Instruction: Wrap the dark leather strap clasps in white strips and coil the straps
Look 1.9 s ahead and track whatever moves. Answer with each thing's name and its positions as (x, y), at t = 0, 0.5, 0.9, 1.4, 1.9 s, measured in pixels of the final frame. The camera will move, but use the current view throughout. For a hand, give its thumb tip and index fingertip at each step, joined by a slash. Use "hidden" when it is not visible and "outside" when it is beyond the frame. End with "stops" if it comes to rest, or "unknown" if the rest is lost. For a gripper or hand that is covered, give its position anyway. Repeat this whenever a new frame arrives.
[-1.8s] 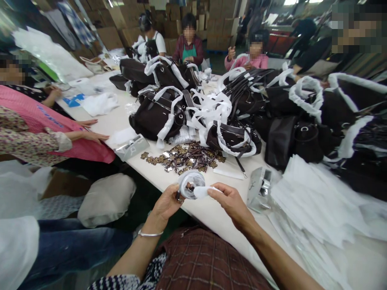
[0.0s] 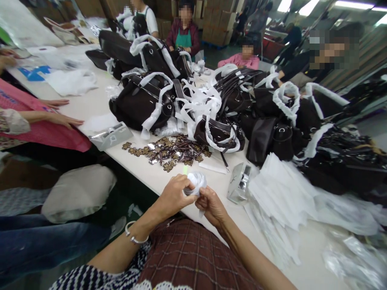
coiled strap wrapped in white: (195, 184) (197, 181) (194, 185) (186, 197) (182, 203)
white wrapping strip: (200, 195) (200, 188) (192, 180) (190, 191) (185, 195)
left hand: (194, 195)/(192, 193) (198, 192)/(198, 184) (192, 193)/(193, 189) (190, 203)/(191, 200) (181, 210)/(184, 207)
right hand: (200, 189)/(200, 192) (201, 186)/(201, 192) (195, 194)/(199, 203) (192, 198)/(195, 195) (190, 201)/(187, 192)

